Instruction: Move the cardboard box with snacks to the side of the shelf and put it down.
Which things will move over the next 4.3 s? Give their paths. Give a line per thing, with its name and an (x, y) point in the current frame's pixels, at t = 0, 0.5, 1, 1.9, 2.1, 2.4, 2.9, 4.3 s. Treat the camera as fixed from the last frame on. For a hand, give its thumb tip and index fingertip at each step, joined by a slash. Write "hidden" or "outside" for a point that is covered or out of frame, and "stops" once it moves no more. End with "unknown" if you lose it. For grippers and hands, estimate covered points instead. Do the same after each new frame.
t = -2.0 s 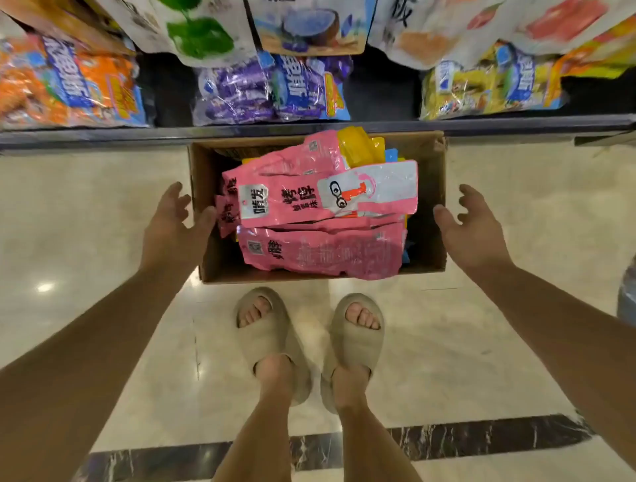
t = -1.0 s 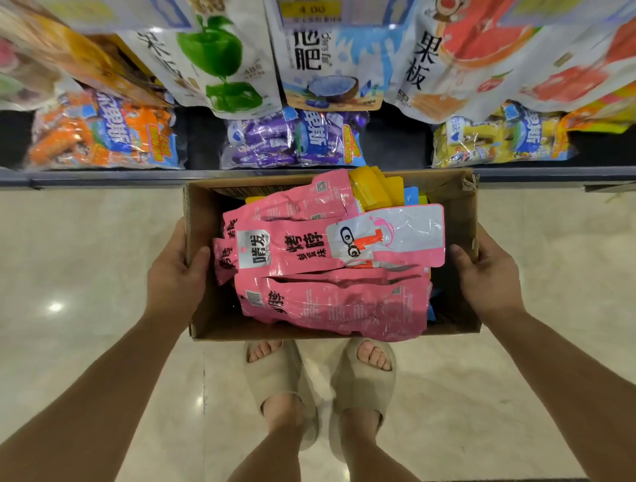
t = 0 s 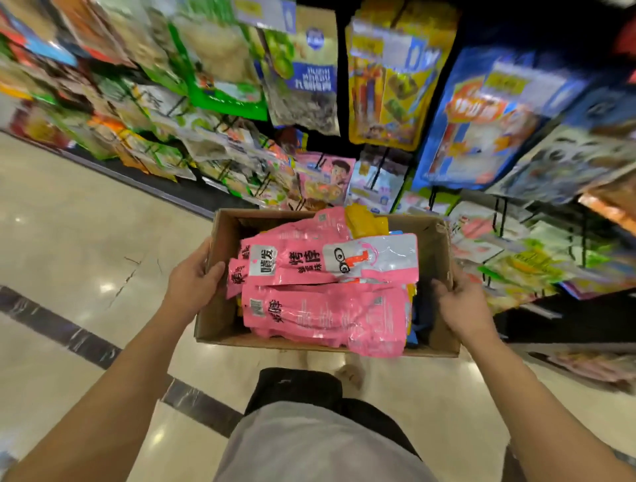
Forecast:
cardboard box of snacks: (326, 281) (212, 251) outside outside outside outside outside outside
pink snack packet: (330, 260) (209, 218) outside outside outside outside outside outside
pink snack packet: (326, 316) (221, 285) (17, 290) outside outside outside outside outside
left hand: (223, 262)/(221, 232) (62, 264)/(46, 222) outside outside outside outside outside outside
right hand: (433, 282)/(431, 268) (345, 217)/(340, 201) (145, 193)/(136, 176) outside outside outside outside outside

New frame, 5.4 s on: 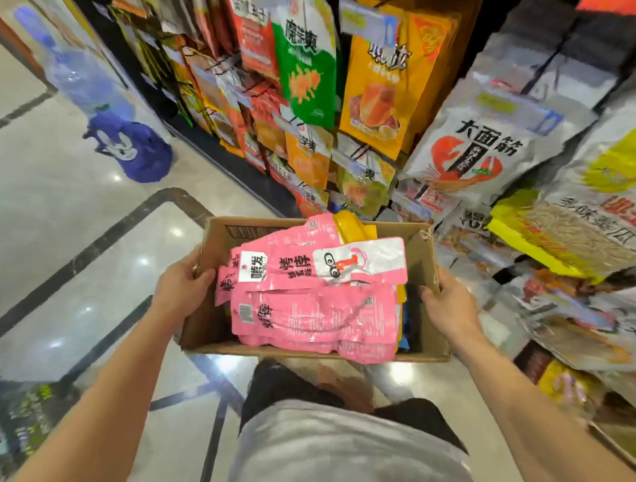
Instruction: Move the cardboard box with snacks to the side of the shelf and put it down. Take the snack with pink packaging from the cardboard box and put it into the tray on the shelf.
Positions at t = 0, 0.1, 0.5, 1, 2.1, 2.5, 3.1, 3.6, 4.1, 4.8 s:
cardboard box of snacks: (317, 288) (307, 275) (295, 262) (297, 271) (301, 276) stops
pink snack packet: (320, 265) (313, 254) (304, 252) (305, 263) (304, 263) (302, 261) (302, 261) (303, 261) (319, 259) (388, 275)
pink snack packet: (316, 318) (305, 301) (288, 284) (291, 286) (291, 282) (290, 281) (290, 281) (286, 280) (287, 263) (350, 270)
left hand: (213, 270)/(216, 243) (214, 250)/(219, 226) (239, 229)/(242, 214) (261, 242)/(266, 230) (274, 251)/(263, 239) (273, 261)/(266, 250) (294, 272)/(272, 277) (289, 271)/(282, 274) (288, 266)/(288, 258) (353, 272)/(354, 269)
right hand: (426, 288)/(419, 274) (404, 281)/(401, 270) (359, 275)/(363, 265) (344, 293)/(348, 284) (332, 290)/(344, 285) (311, 275)/(321, 265) (299, 270)/(305, 259) (300, 269)/(309, 257) (311, 264)/(321, 257) (382, 273)/(384, 271)

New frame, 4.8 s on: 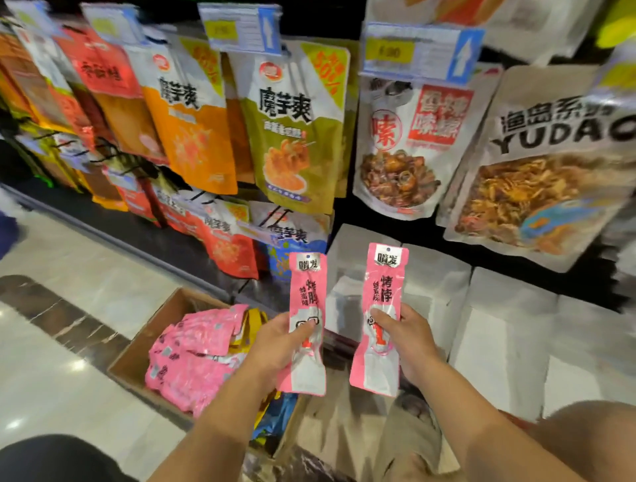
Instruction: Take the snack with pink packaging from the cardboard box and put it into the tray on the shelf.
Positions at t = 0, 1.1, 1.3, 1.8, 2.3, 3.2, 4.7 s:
pink snack packet: (381, 318) (423, 297) (419, 296) (385, 289) (339, 287) stops
pink snack packet: (306, 323) (365, 302) stops
left hand: (314, 326)/(314, 320) (365, 310)/(361, 306) (365, 310)/(354, 302) (317, 286)/(308, 280) (311, 291)/(314, 290) (310, 297)/(308, 291) (200, 356)/(162, 363)
right hand: (371, 315)/(373, 309) (418, 287)/(420, 281) (414, 286)/(415, 279) (380, 281)/(382, 273) (329, 280)/(337, 279) (328, 294)/(348, 283) (192, 349)/(191, 326)

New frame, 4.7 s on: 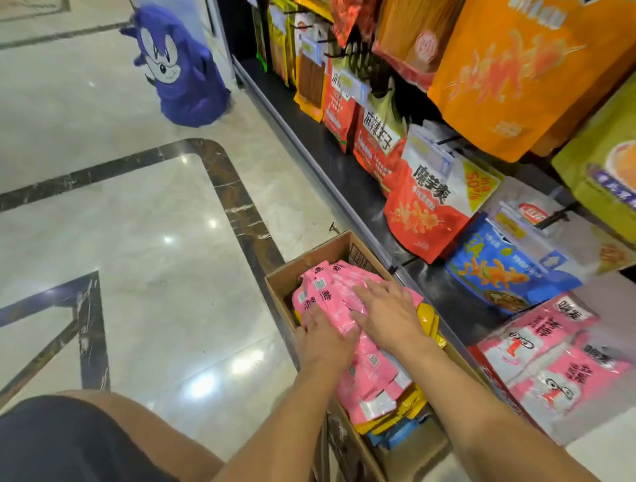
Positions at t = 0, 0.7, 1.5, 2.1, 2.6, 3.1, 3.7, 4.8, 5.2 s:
pink snack packet: (336, 333) (308, 303) (416, 354) (540, 373) (575, 369) (565, 380) (570, 379) stops
pink snack packet: (363, 303) (371, 289) (527, 375) outside outside outside outside (511, 340) (526, 337)
left hand: (355, 323)/(313, 301) (323, 296)/(313, 287) (422, 350)/(430, 336) (548, 376)/(547, 367) (576, 376)/(564, 358) (571, 384)/(554, 360) (534, 319)/(519, 312) (509, 326)/(511, 334) (507, 336)/(488, 312)
right hand: (350, 310)/(354, 282) (391, 314)/(397, 292) (535, 402)/(528, 400) outside outside outside outside (530, 334)/(543, 349) (531, 345)/(556, 339)

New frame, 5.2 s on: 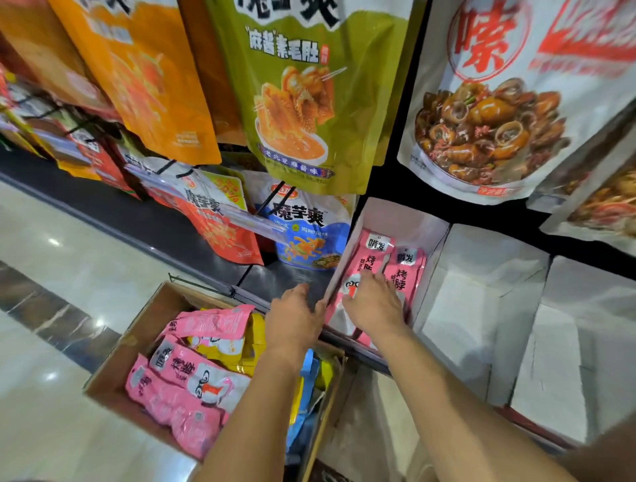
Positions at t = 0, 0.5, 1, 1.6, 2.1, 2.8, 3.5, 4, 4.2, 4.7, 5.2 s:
pink snack packet: (201, 376) (201, 376) (201, 376) (201, 376) (236, 375) (257, 374) (347, 332) (387, 296) (391, 297) (394, 296) hidden
pink snack packet: (209, 325) (209, 325) (209, 325) (209, 325) (218, 295) (320, 316) (452, 309) (469, 308) (466, 305) (452, 305) (395, 287)
left hand: (324, 298)/(308, 286) (213, 359)/(189, 356) (196, 367)/(152, 373) (211, 354)/(159, 365) (243, 357)/(195, 339) (266, 351)/(243, 332) (360, 328)/(351, 309) (395, 290)/(385, 279) (397, 290)/(379, 273) (397, 294)/(390, 290) (332, 280)/(328, 280)
right hand: (344, 294)/(363, 275) (263, 324)/(271, 292) (198, 341)/(203, 308) (207, 331)/(207, 311) (238, 304)/(238, 298) (331, 347)/(324, 338) (444, 340)/(440, 323) (466, 322)/(460, 313) (462, 318)/(457, 307) (452, 317)/(446, 307) (391, 299)/(390, 293)

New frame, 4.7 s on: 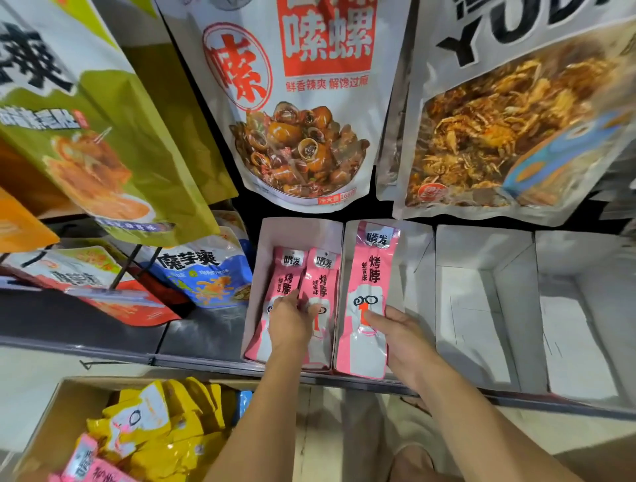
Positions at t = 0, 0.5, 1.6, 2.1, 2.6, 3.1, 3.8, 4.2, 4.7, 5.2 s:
pink snack packet: (367, 299) (314, 299) (282, 299) (287, 287) stops
pink snack packet: outside outside outside outside outside outside outside outside outside (176, 418)
pink snack packet: (94, 469) (94, 469) (94, 469) (94, 469) (94, 469) (94, 469) outside outside (121, 440) (268, 357)
left hand: (318, 305)/(310, 303) (248, 314)/(247, 314) (245, 323)/(234, 317) (148, 422)/(132, 416) outside outside outside outside outside (189, 404)/(185, 389)
right hand: (362, 315)/(356, 306) (304, 317)/(303, 309) (266, 316)/(285, 295) (184, 389)/(194, 341) outside/(95, 454) outside/(99, 450) outside/(93, 467) outside/(95, 465) outside/(110, 455) (258, 366)/(257, 359)

